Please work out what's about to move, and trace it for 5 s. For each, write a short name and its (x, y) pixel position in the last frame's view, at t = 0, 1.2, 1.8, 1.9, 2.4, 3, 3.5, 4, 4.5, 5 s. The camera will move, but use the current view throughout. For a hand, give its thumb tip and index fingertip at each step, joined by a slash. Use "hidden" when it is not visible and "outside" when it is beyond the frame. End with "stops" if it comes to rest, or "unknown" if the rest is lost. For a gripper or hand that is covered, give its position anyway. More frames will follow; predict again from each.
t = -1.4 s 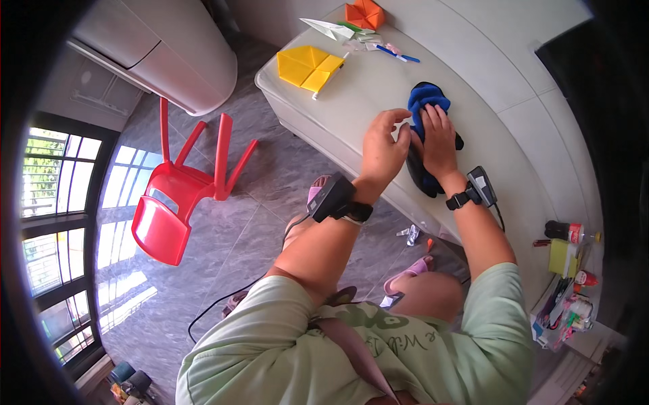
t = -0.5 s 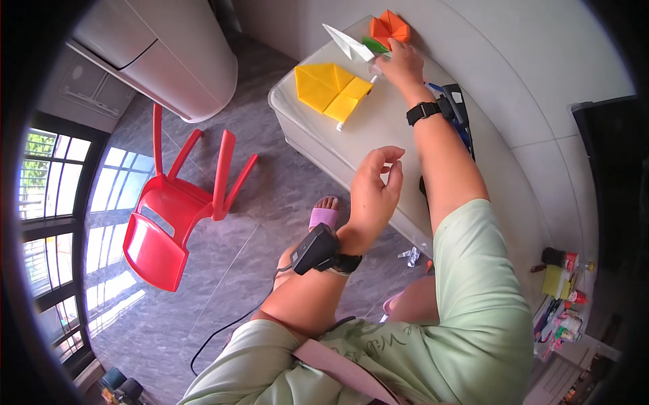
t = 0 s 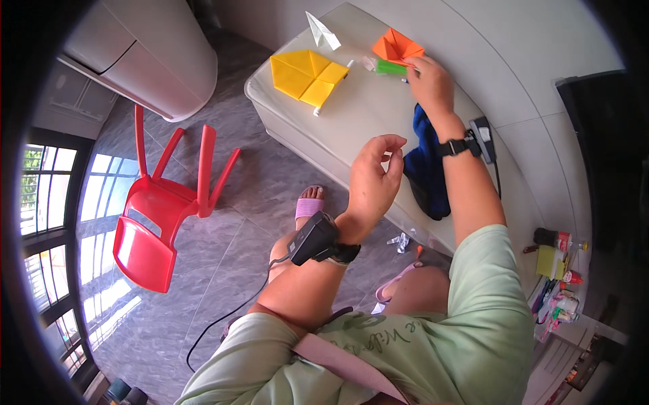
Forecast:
orange origami bowl: (398, 48) (474, 103) stops
green paper airplane: (391, 68) (478, 131) stops
small bunch of white paper slips: hidden (400, 72) (409, 65) (408, 63) (403, 62) (397, 60) (420, 63) (406, 68) (393, 74) (409, 84)
left hand: (394, 154)/(397, 145) (406, 157)/(410, 148) (394, 152)/(397, 143) (392, 152)/(394, 143) (396, 153)/(398, 144) (401, 154)/(403, 145) (410, 152)/(412, 146) (410, 155)/(412, 148) (411, 153)/(413, 146) (421, 156)/(424, 151)
right hand: (408, 69)/(405, 63) (395, 75)/(396, 67) (415, 65)/(411, 60) (414, 63)/(411, 58) (374, 61)/(391, 64) (388, 68)/(391, 59) (417, 59)/(410, 54) (406, 62)/(401, 69) (385, 78)/(392, 73) (392, 81)/(396, 79)

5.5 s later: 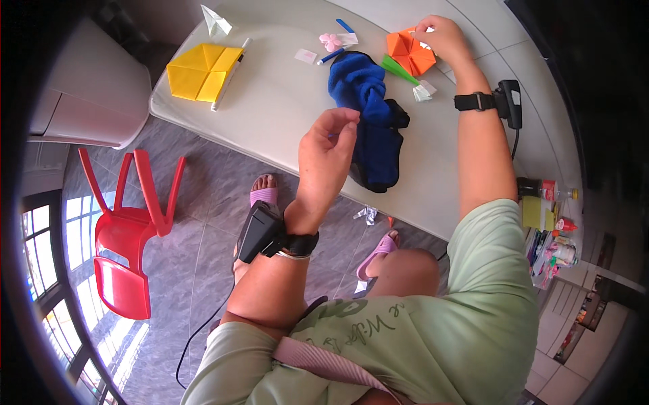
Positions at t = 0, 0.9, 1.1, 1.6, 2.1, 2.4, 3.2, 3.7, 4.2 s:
small bunch of white paper slips: (425, 38) (413, 53) stops
small white paper slip: (305, 56) (305, 56) (305, 56) (305, 56) (305, 56) (305, 56) (321, 46) hidden hidden
right hand: (409, 32)/(414, 31) (353, 41)/(351, 35) (352, 41)/(343, 33) (360, 36)/(354, 31) (421, 53)/(415, 46) (333, 54)/(330, 48) (328, 48)/(330, 42) (333, 44)/(329, 33) (347, 34)/(344, 29)

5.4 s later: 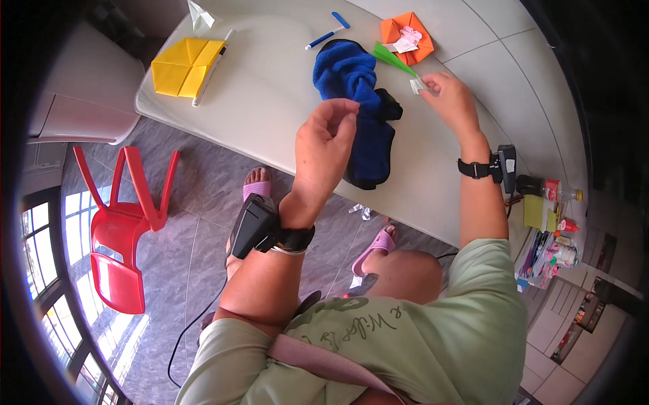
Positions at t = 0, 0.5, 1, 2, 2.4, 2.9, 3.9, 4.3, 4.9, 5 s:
small pink flower ornament: (411, 35) (411, 35) (411, 35) (415, 40) (417, 41) (476, 133) hidden hidden (471, 131) (471, 131)
crumpled whitish paper: (418, 86) (422, 87) (428, 38) (402, 24) (402, 24) (402, 24) (402, 24) (403, 49) (350, 95) (329, 120)
left hand: (349, 117)/(352, 112) (351, 117)/(353, 112) (347, 119)/(351, 113) (348, 119)/(351, 113) (349, 118)/(352, 112) (351, 122)/(354, 115) (350, 120)/(351, 114) (349, 121)/(351, 114) (339, 100)/(343, 90) (322, 104)/(334, 100)
right hand: (420, 90)/(423, 84) (421, 97)/(426, 89) (435, 46)/(437, 48) (415, 44)/(420, 41) (422, 50)/(427, 53) (473, 142)/(478, 143) (392, 68)/(392, 62) (403, 54)/(410, 48) (366, 104)/(370, 100) (347, 131)/(347, 124)

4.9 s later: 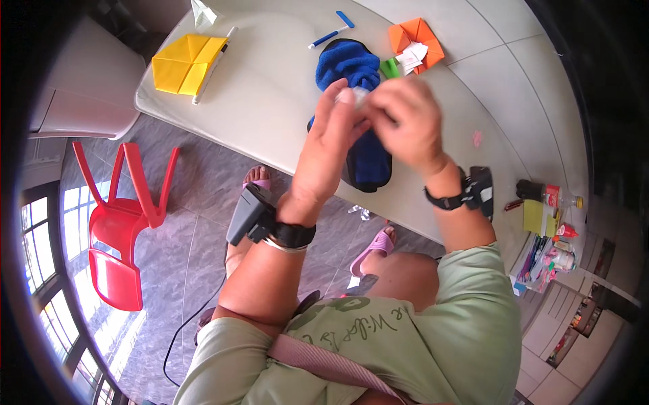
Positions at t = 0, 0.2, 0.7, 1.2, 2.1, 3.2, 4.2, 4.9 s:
blue pen: (324, 38) (324, 38) (324, 38) (324, 38) (324, 38) (324, 38) (324, 38) (341, 8)
crumpled whitish paper: (359, 97) (336, 122) (327, 119) hidden hidden hidden (304, 118) (287, 118)
left hand: (345, 101)/(349, 91) (328, 104)/(340, 100) (335, 106)/(344, 101) unknown
right hand: (373, 105)/(377, 102) (353, 132)/(353, 126) (409, 70)/(400, 52) (430, 51)/(430, 41) (421, 65)/(426, 61) (412, 64)/(416, 56) (382, 39)/(376, 30) (354, 16)/(358, 16)

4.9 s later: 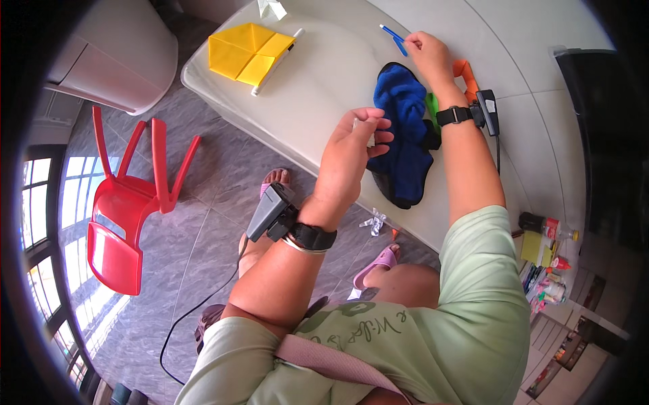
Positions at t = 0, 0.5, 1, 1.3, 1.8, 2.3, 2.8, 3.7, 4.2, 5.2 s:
yellow origami: (248, 54) (248, 54) (248, 54) (248, 54) (248, 54) (248, 54) (248, 54) (248, 54) (248, 54) (379, 49)
white marker: (277, 63) (277, 63) (277, 63) (277, 63) (277, 63) (277, 63) (277, 63) (277, 63) (277, 63) (405, 71)
blue pen: (393, 34) (395, 37) (408, 38) (393, 53) (382, 106) (509, 176) (492, 177) hidden hidden hidden
flat blue and pink strip: (401, 47) (398, 57) (394, 69) (391, 78) (382, 136) (374, 132) (365, 125) hidden hidden hidden
right hand: (402, 44)/(405, 44) (399, 53)/(403, 49) (406, 52)/(412, 46) (397, 77)/(386, 66) (389, 136)/(383, 116) (494, 186)/(501, 178) (486, 187)/(492, 178) (510, 224)/(517, 217) (367, 77)/(359, 54) (391, 57)/(383, 40)

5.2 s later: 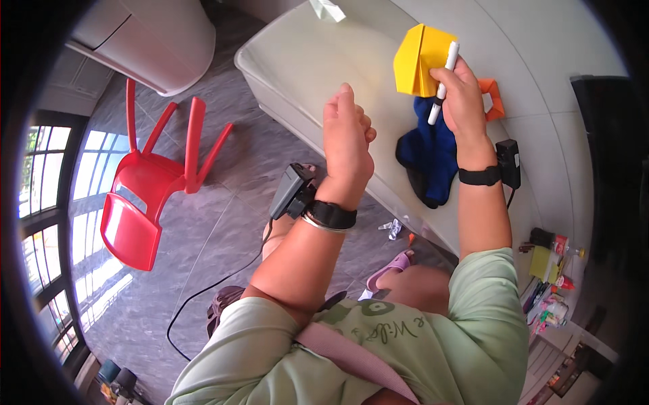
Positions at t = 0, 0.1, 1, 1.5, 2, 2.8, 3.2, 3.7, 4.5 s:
orange origami bowl: (490, 99) (490, 99) (490, 99) (481, 107) (483, 100) (463, 116) (455, 124) (430, 123) (436, 124)
yellow origami: (423, 61) (416, 76) (440, 125) (429, 125) (427, 125) (424, 127) (421, 104) (398, 105) (403, 105)
white marker: (443, 83) (453, 96) (473, 152) (510, 119) (501, 133) (499, 141) (490, 134) (482, 114) (473, 128)
small bunch of white paper slips: (483, 103) (483, 103) (483, 103) (483, 119) (476, 105) (453, 128) (449, 134) (424, 134) (433, 136)
left hand: (343, 88)/(350, 95) (355, 87)/(357, 93) (435, 119)/(435, 117) (427, 118)/(425, 122) (425, 118)/(423, 122) (419, 112)/(425, 126) (445, 116)/(440, 121) (420, 115)/(422, 122) (422, 114)/(430, 128)
right hand: (433, 70)/(426, 54) (446, 83)/(438, 67) (460, 137)/(460, 123) (494, 107)/(503, 115) (490, 111)/(489, 120) (483, 128)/(482, 132) (472, 133)/(473, 133) (466, 114)/(475, 109) (473, 139)/(469, 116)

